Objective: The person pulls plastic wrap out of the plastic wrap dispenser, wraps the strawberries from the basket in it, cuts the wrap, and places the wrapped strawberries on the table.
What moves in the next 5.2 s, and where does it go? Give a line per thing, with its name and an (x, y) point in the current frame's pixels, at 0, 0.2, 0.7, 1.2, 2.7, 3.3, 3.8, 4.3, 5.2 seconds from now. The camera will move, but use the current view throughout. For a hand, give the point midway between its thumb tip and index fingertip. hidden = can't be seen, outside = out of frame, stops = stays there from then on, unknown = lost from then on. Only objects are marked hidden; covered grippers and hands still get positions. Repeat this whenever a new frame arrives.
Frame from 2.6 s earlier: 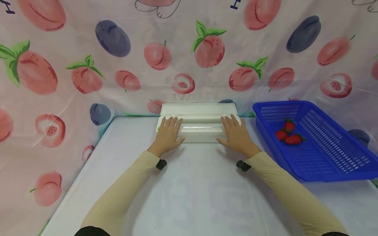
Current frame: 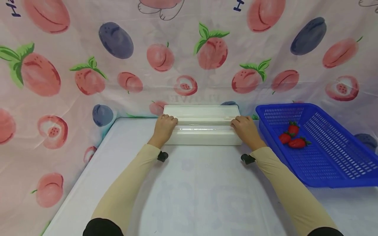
clear plastic wrap: (204, 125) (204, 124) (205, 122) (205, 120) (203, 118) (203, 117) (203, 117) (203, 115) (204, 132)
left hand: (178, 123) (178, 121) (177, 118) (176, 117) (170, 117) (167, 110) (163, 106) (162, 101) (160, 133)
right hand: (232, 125) (234, 122) (235, 116) (236, 112) (237, 104) (239, 104) (242, 100) (246, 96) (253, 126)

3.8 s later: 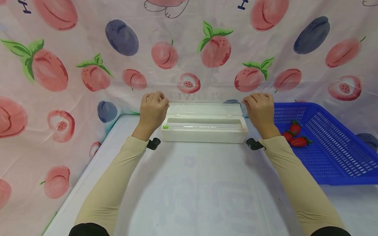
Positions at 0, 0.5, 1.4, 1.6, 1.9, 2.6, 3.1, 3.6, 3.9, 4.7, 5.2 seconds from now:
clear plastic wrap: (206, 114) (206, 113) (207, 129) (207, 140) (206, 147) (205, 154) stops
left hand: (167, 103) (166, 98) (164, 129) (164, 151) (165, 165) (169, 173) (174, 170) (173, 157) (164, 128) (166, 131) (166, 131)
right hand: (245, 98) (249, 94) (255, 123) (255, 147) (250, 163) (243, 175) (243, 170) (241, 166) (252, 140) (298, 118) (301, 134)

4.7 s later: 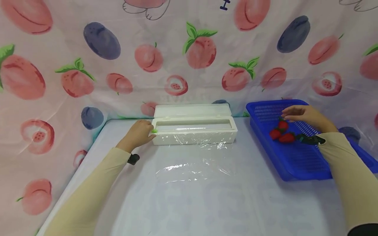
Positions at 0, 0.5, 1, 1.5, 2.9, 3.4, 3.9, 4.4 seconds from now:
red strawberry: (288, 138) (288, 138) (285, 138) (286, 138) (300, 123) (287, 113) (237, 131) (207, 149)
right hand: (284, 116) (288, 131) (287, 138) (288, 139) (300, 125) (288, 115) (240, 134) (209, 150)

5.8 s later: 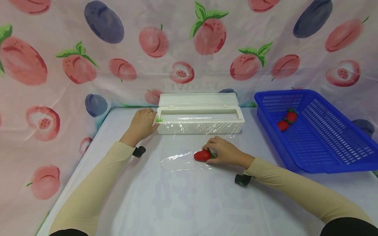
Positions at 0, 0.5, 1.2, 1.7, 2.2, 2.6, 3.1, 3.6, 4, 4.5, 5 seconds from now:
clear plastic wrap: (199, 149) (199, 149) (202, 147) (201, 147) (201, 147) (201, 143) (199, 141) (200, 139) (197, 139) (201, 139) (204, 139)
red strawberry: (203, 155) (203, 155) (203, 155) (203, 155) (203, 155) (203, 152) (202, 149) (203, 146) (203, 146) (204, 147) (205, 148)
left hand: (159, 119) (186, 146) (184, 163) (183, 159) (182, 156) (182, 154) (179, 145) (181, 141) (171, 137) (202, 146) (205, 148)
right hand: (205, 156) (211, 154) (224, 164) (225, 161) (219, 163) (219, 158) (216, 147) (217, 146) stops

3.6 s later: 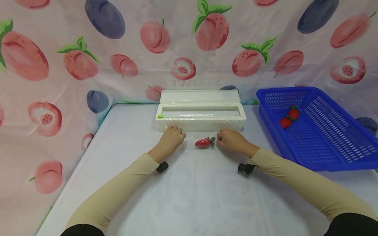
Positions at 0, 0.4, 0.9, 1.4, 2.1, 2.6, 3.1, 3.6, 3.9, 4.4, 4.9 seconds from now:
left hand: (182, 138) (172, 133) (204, 143) (206, 145) (207, 143) (205, 142) (203, 142) (200, 137) (198, 143) stops
right hand: (219, 143) (219, 141) (220, 143) (221, 144) (225, 138) (227, 131) (209, 145) (206, 143) stops

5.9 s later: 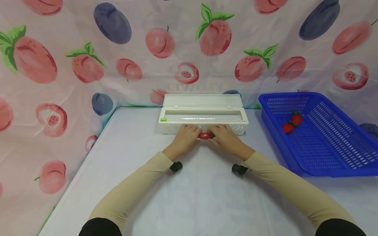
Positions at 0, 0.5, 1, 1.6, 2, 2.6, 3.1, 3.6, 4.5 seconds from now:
clear plastic wrap: (205, 132) (204, 132) (204, 131) (204, 133) (203, 133) (203, 134) (191, 137) stops
left hand: (201, 136) (199, 135) (198, 134) (197, 136) (196, 139) (188, 143) (168, 124) stops
right hand: (208, 136) (209, 136) (209, 135) (210, 137) (211, 137) (213, 137) (199, 126) (172, 121) (169, 123)

